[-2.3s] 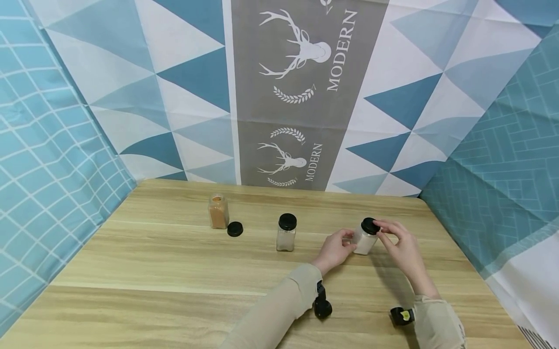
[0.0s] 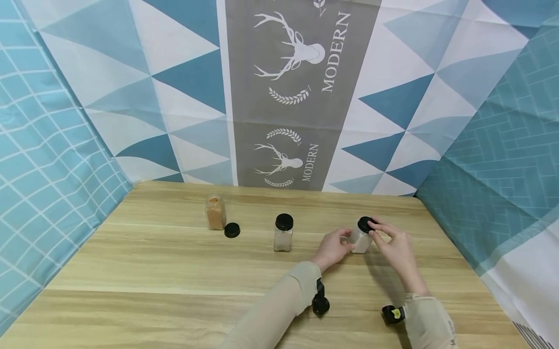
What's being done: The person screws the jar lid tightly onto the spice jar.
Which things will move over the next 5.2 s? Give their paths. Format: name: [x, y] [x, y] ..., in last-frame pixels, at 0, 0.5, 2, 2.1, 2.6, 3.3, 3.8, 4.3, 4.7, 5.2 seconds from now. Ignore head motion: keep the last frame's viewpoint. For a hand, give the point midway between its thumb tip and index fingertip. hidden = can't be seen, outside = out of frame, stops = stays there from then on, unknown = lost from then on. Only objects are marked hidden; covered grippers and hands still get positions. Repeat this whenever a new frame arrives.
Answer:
left hand: [351, 240] [351, 240] [340, 236] [339, 236] [331, 233] [309, 230] [297, 230] [277, 227] [256, 224] [236, 223]
right hand: [366, 228] [366, 229] [356, 227] [354, 227] [346, 228] [327, 227] [314, 228] [301, 226] [286, 226] [275, 229]

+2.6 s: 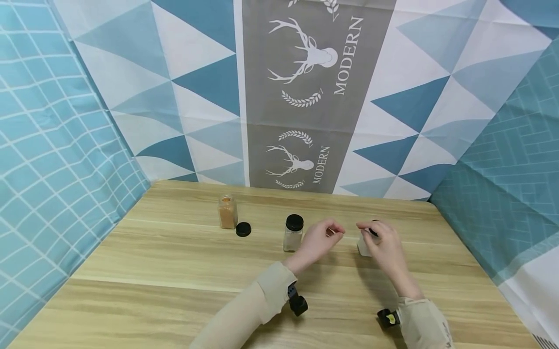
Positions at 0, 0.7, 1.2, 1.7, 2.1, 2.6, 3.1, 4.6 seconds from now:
left hand: [340, 235] [319, 231] [307, 230] [287, 227] [266, 223] [248, 222] [228, 219] [208, 210]
right hand: [357, 230] [337, 229] [324, 229] [310, 227] [296, 226] [285, 228] [274, 230] [235, 232]

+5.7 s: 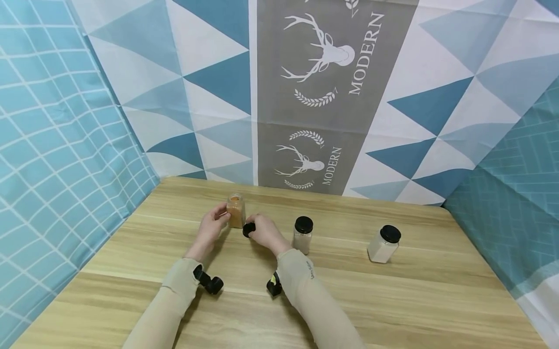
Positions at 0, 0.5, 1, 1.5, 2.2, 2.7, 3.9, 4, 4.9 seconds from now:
black jar lid: [249, 229] [252, 226] [255, 212] [257, 203] [239, 194] [234, 198] stops
right hand: [242, 230] [245, 227] [248, 212] [248, 203] [233, 194] [228, 199] stops

